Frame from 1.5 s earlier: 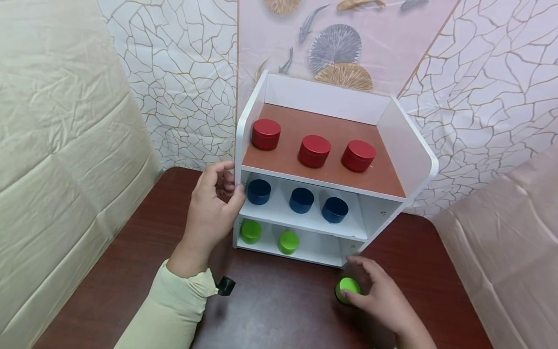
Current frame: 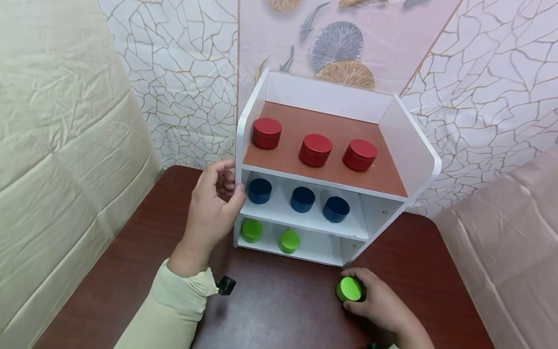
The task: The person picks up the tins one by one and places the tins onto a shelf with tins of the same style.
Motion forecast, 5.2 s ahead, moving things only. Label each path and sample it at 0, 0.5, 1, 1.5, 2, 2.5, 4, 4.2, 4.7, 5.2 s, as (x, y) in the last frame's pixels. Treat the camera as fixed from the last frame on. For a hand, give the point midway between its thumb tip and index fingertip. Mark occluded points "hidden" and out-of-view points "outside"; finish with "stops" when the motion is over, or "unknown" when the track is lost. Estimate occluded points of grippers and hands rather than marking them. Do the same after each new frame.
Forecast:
round lime-green tin: (349, 290) (347, 289) (345, 286) (344, 284) (342, 281) (335, 276) (321, 247) (319, 245) stops
right hand: (347, 289) (345, 287) (343, 283) (342, 279) (339, 277) (333, 272) (322, 244) stops

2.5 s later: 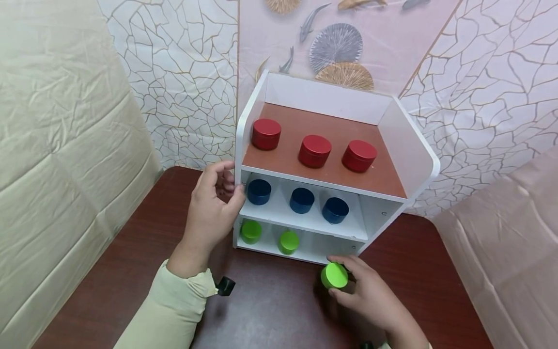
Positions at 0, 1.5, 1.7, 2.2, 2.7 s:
round lime-green tin: (334, 276) (321, 247) (319, 245) stops
right hand: (332, 272) (322, 245) stops

